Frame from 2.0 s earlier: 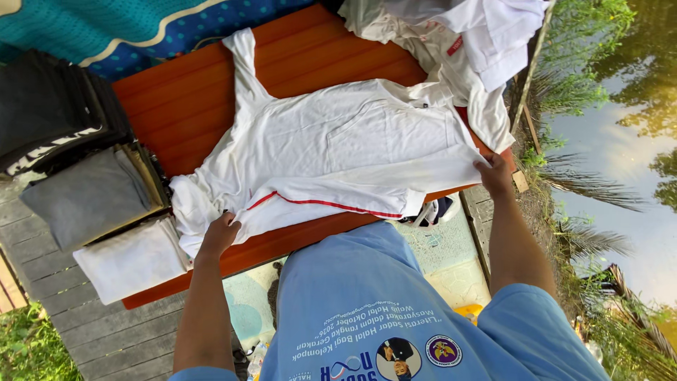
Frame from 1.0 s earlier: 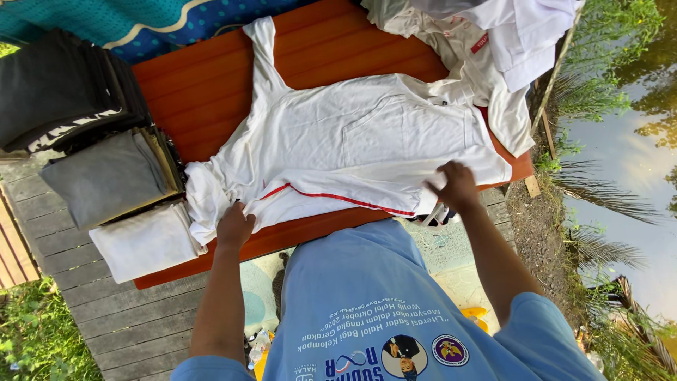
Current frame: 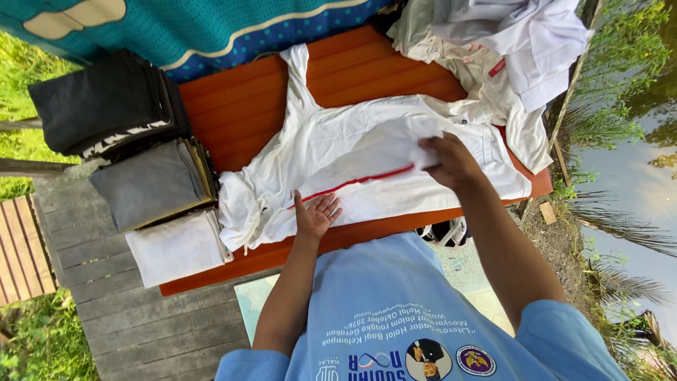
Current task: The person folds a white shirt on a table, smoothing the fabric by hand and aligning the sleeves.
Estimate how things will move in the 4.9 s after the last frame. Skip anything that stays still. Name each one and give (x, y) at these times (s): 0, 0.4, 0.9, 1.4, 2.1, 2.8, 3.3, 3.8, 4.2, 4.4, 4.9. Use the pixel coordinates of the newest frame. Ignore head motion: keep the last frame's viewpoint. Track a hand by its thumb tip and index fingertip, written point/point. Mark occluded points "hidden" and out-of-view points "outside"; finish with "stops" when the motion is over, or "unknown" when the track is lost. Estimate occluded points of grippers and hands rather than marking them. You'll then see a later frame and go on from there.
white hooded shirt with red sleeve stripes: (368, 164) (367, 160) (370, 160) (369, 163) (373, 164) (374, 163) (375, 167) (375, 174) (371, 176) (375, 174) (373, 192)
left hand: (298, 190)/(328, 195) (295, 189)/(306, 196) (304, 211)/(299, 208) (297, 218)/(289, 215) (350, 202)/(348, 184) (369, 214)/(357, 174) (327, 220)/(304, 200) (296, 169)/(283, 155) (292, 153)/(280, 150) (275, 143)/(266, 140) (286, 203)/(284, 185)
right hand: (427, 141)/(419, 134) (458, 177)/(457, 172) (461, 179)/(463, 175) (391, 172)/(392, 154) (359, 196)/(357, 176) (429, 203)/(447, 172) (440, 203)/(456, 175) (468, 119)/(462, 98) (468, 115)/(470, 110) (482, 111)/(487, 101) (494, 152)/(492, 150)

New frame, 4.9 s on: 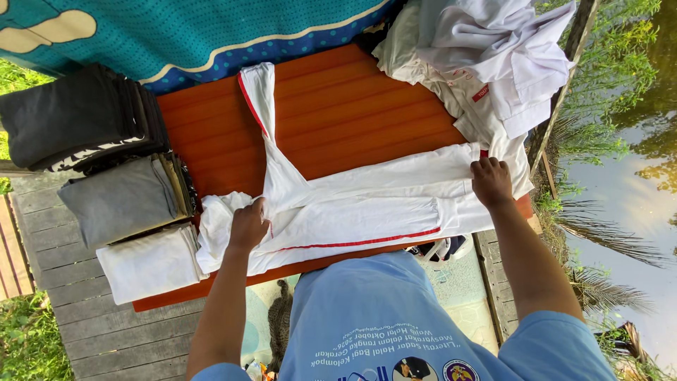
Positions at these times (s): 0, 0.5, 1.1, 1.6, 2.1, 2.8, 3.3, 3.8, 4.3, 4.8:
white hooded shirt with red sleeve stripes: (354, 210) (349, 211) (347, 212) (342, 213) (333, 220) (305, 249) (341, 216) (354, 212) (361, 204) (355, 205)
left hand: (267, 219)/(265, 200) (263, 226)/(259, 220) (287, 243)/(269, 221) (238, 190)/(259, 186) (279, 225)/(278, 207) (239, 258)/(255, 240) (304, 245)/(301, 212) (289, 205)/(285, 191) (311, 214)/(307, 208) (285, 195)/(281, 185)
right hand: (476, 171)/(474, 169) (469, 183)/(467, 174) (263, 173)/(274, 161) (293, 231)/(283, 230) (256, 224)/(251, 180) (251, 276)/(245, 213) (271, 367)/(268, 351) (310, 338)/(302, 331) (450, 190)/(454, 185) (465, 190)/(470, 178)

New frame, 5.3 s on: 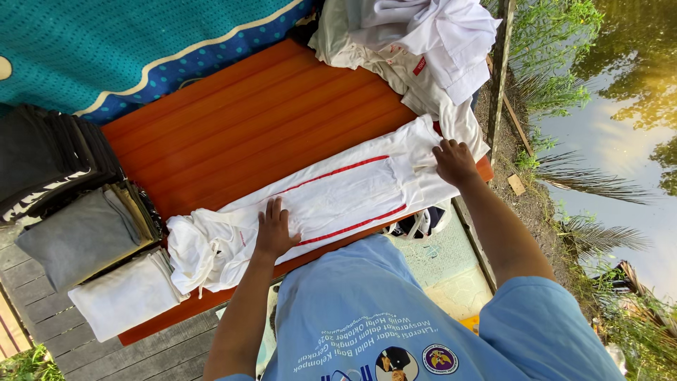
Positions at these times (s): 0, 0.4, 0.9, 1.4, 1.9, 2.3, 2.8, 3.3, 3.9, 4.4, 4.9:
white hooded shirt with red sleeve stripes: (323, 203) (325, 202) (323, 202) (318, 210) (321, 207) (320, 210) (316, 193) (314, 191) stops
left hand: (298, 234)/(285, 214) (298, 230)/(286, 215) (296, 225)/(286, 209) (310, 222)/(278, 198) (316, 238)/(275, 200) (311, 237)/(272, 203) (277, 192)/(257, 171) (206, 191)/(189, 177) (219, 177)/(212, 177) (293, 191)/(285, 172) (308, 201)/(282, 168)
right hand: (441, 162)/(438, 152) (447, 150)/(445, 148) (443, 177)/(448, 160) (329, 197)/(330, 170) (350, 191)/(354, 160) (323, 226)/(317, 192) (324, 208)/(333, 172) (328, 208)/(333, 173) (327, 206)/(332, 171) (304, 199)/(310, 174) (327, 203)/(340, 169)

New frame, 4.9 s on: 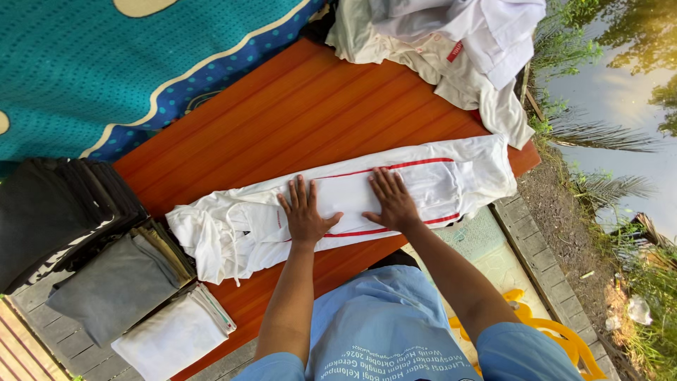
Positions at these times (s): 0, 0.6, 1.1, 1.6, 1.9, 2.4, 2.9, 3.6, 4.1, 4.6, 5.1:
white hooded shirt with red sleeve stripes: (344, 204) (347, 203) (345, 203) (344, 204) (343, 204) (327, 212) (327, 210) (316, 198) (314, 197) (336, 201) (358, 196)
left hand: (342, 213)/(311, 181) (374, 215)/(369, 193) (379, 224)/(370, 195) (357, 197)/(343, 172) (357, 196)/(341, 171) (329, 200)/(317, 178) (390, 201)/(369, 172) (394, 200)/(382, 171) (402, 206)/(386, 176) (366, 211)/(351, 189) (342, 232)/(317, 215)
right hand: (362, 213)/(371, 175) (379, 211)/(386, 184) (409, 208)/(421, 177) (363, 196)/(367, 168) (405, 182)/(423, 152) (407, 189)/(418, 166) (421, 185)/(441, 156) (409, 193)/(420, 167) (429, 191)/(443, 165) (421, 188)/(427, 159) (362, 221)/(360, 193)

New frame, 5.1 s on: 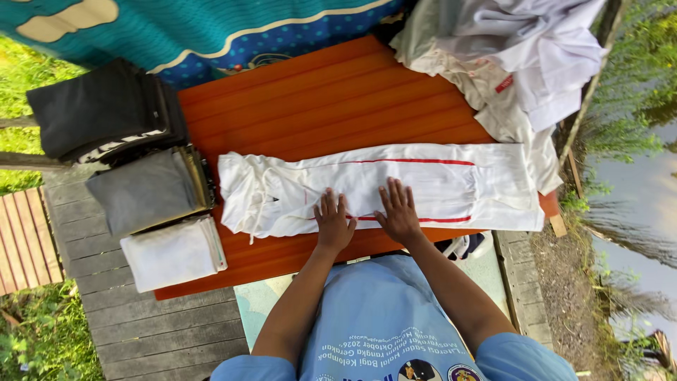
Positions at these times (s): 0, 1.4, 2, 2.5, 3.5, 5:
white hooded shirt with red sleeve stripes: (379, 188) (347, 200) (340, 202) (346, 201) (343, 206) (338, 208)
left hand: (353, 217)/(336, 193) (163, 226)/(162, 229) (183, 239)/(177, 232) (188, 229)/(191, 215) (184, 226)/(183, 223) (186, 244)/(185, 232)
right hand: (376, 212)/(382, 186) (260, 243)/(247, 229) (208, 232)/(205, 226) (213, 223)/(208, 220) (203, 227)/(204, 216) (216, 277)/(199, 268)

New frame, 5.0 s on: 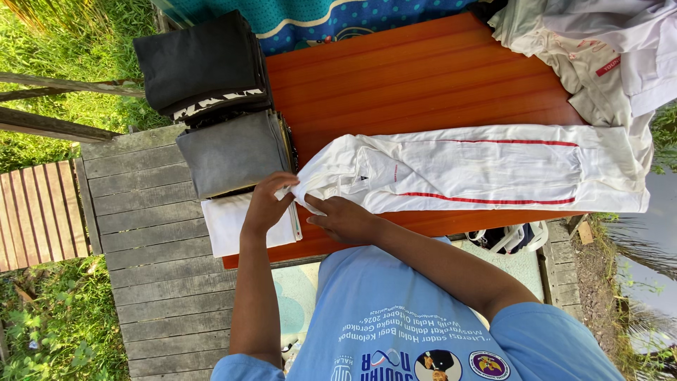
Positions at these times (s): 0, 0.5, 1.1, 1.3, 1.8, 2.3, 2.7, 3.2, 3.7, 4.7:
left hand: (296, 195)/(299, 181) (298, 178)/(299, 170) (303, 192)/(296, 193) (298, 193)/(294, 181) (302, 189)/(299, 187) (309, 194)/(306, 175) (313, 188)/(311, 179) (315, 182)/(315, 172) (302, 185)/(310, 165) (299, 178)/(293, 166)
right hand: (325, 229)/(309, 219) (334, 195)/(328, 176) (336, 193)/(312, 163) (330, 176)/(320, 151) (321, 165)/(313, 157) (318, 178)/(316, 168) (319, 182)/(309, 186) (318, 176)/(308, 182) (331, 177)/(328, 180) (340, 163)/(339, 160)

